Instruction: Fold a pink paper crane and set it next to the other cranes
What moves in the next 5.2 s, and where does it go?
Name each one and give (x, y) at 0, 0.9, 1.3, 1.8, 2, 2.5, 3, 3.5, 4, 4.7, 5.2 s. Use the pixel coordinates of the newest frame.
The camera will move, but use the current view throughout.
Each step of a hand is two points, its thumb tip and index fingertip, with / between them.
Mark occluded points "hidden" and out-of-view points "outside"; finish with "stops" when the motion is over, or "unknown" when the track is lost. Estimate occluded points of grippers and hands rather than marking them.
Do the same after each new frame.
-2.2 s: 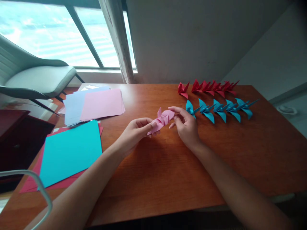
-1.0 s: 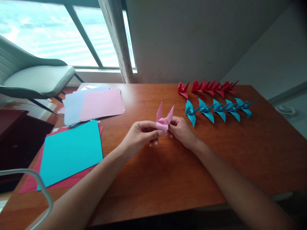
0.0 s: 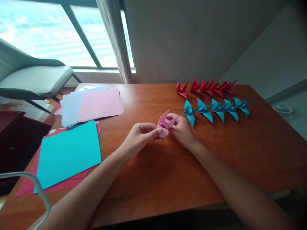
pink paper crane: (164, 125) (166, 125) (166, 126) (160, 121) (158, 123) (160, 122) (162, 122) (161, 119) (162, 118) (165, 127) (165, 128)
left hand: (166, 130)/(165, 135) (168, 137)/(167, 135) (167, 136)/(167, 134) (156, 121)/(153, 130) (155, 121)/(151, 130) (156, 123)/(152, 127) (155, 123)/(153, 117) (153, 120)/(152, 115) (148, 119)/(147, 114) (150, 125)/(148, 119) (149, 124)/(148, 118)
right hand: (161, 121)/(161, 122) (165, 121)/(165, 119) (164, 122)/(163, 123) (172, 117)/(166, 117) (168, 118)/(166, 121) (165, 120)/(166, 118) (167, 119)/(167, 115) (173, 114)/(173, 111) (177, 113)/(177, 110) (177, 115)/(174, 114) (178, 114)/(175, 113)

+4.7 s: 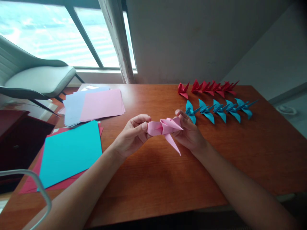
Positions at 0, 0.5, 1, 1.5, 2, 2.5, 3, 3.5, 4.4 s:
pink paper crane: (166, 128) (166, 128) (166, 127) (167, 123) (166, 128) (164, 122) (165, 119) (163, 120) (164, 122)
left hand: (151, 125)/(149, 119) (150, 124)/(149, 118) (149, 123)/(149, 117) (148, 121)/(146, 117) (147, 123)/(146, 117) (146, 119)/(144, 115) (150, 117)/(150, 115) (155, 120)/(154, 124) (159, 126)/(158, 131)
right hand: (178, 116)/(175, 114) (179, 115)/(176, 113) (179, 114)/(176, 113) (181, 112)/(179, 112) (180, 115)/(179, 117) (177, 113)/(178, 114) stops

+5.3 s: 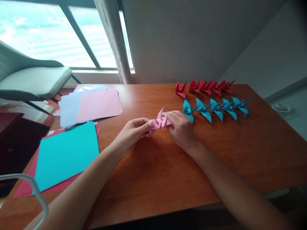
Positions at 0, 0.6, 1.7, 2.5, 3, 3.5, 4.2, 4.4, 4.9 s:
pink paper crane: (160, 122) (161, 125) (163, 129) (162, 123) (159, 125) (156, 127) (156, 130) stops
left hand: (156, 123)/(155, 129) (160, 132)/(160, 132) (162, 140)/(165, 136) (159, 135)/(159, 131) (151, 118)/(153, 115) (159, 132)/(157, 113) (158, 137)/(158, 109) (158, 131)/(156, 111) (156, 133)/(151, 133)
right hand: (166, 121)/(161, 116) (158, 123)/(161, 138) (160, 126)/(162, 137) (160, 123)/(160, 138) (167, 121)/(159, 118) (164, 124)/(158, 121) (166, 118)/(161, 115) (167, 118)/(162, 115) (165, 120)/(160, 117)

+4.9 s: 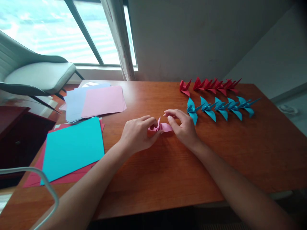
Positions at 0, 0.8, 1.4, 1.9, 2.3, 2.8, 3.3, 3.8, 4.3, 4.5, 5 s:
pink paper crane: (160, 127) (162, 130) (158, 131) (160, 131) (158, 130) (160, 132) (158, 134) (163, 125) (162, 135) stops
left hand: (160, 130)/(155, 130) (160, 121)/(158, 125) (160, 119)/(157, 124) (160, 120)/(158, 123) (159, 124)/(161, 125) (161, 125)/(163, 126) (162, 123)/(161, 123) (162, 122)/(161, 121) (163, 127)/(164, 128) (166, 127)/(164, 128) (168, 127)/(165, 128)
right hand: (169, 117)/(164, 114) (164, 121)/(163, 121) (164, 122)/(162, 121) (167, 119)/(165, 118) (165, 123)/(164, 124) (167, 120)/(165, 122) (165, 125)/(164, 127) (164, 121)/(163, 122) (166, 121)/(164, 122) (172, 115)/(167, 119) (166, 122)/(165, 123)

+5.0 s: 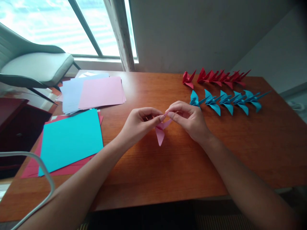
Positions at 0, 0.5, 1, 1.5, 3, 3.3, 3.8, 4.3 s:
pink paper crane: (161, 129) (159, 130) (159, 130) (156, 130) (157, 144) stops
left hand: (169, 119)/(165, 121) (167, 118)/(164, 122) (168, 119)/(164, 122) (168, 121)/(164, 124) (171, 137)/(169, 137) (171, 135)/(168, 136) (170, 138)/(168, 136) (171, 137)/(167, 139)
right hand: (168, 114)/(166, 115) (165, 117)/(164, 118) (165, 116)/(165, 118) (167, 118)/(167, 118) (171, 137)/(172, 135) (171, 136)/(173, 133) (168, 132)/(171, 131) (166, 132)/(169, 133)

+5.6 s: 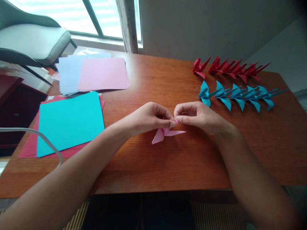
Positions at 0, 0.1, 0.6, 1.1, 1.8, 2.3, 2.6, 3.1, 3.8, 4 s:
pink paper crane: (165, 132) (165, 132) (165, 129) (165, 125) (166, 118) (167, 114) (168, 118) (168, 126) stops
left hand: (180, 127)/(174, 129) (180, 128)/(174, 129) (180, 124)/(174, 125) (181, 117)/(174, 116) (176, 108)/(173, 109) (173, 107)/(174, 108) (176, 108)/(175, 109) (181, 120)/(177, 121) stops
right hand: (174, 121)/(178, 122) (173, 121)/(178, 122) (172, 117)/(175, 118) (172, 109)/(175, 111) (172, 107)/(175, 107) (174, 106)/(177, 106) (181, 104)/(178, 102) (179, 118)/(178, 116) stops

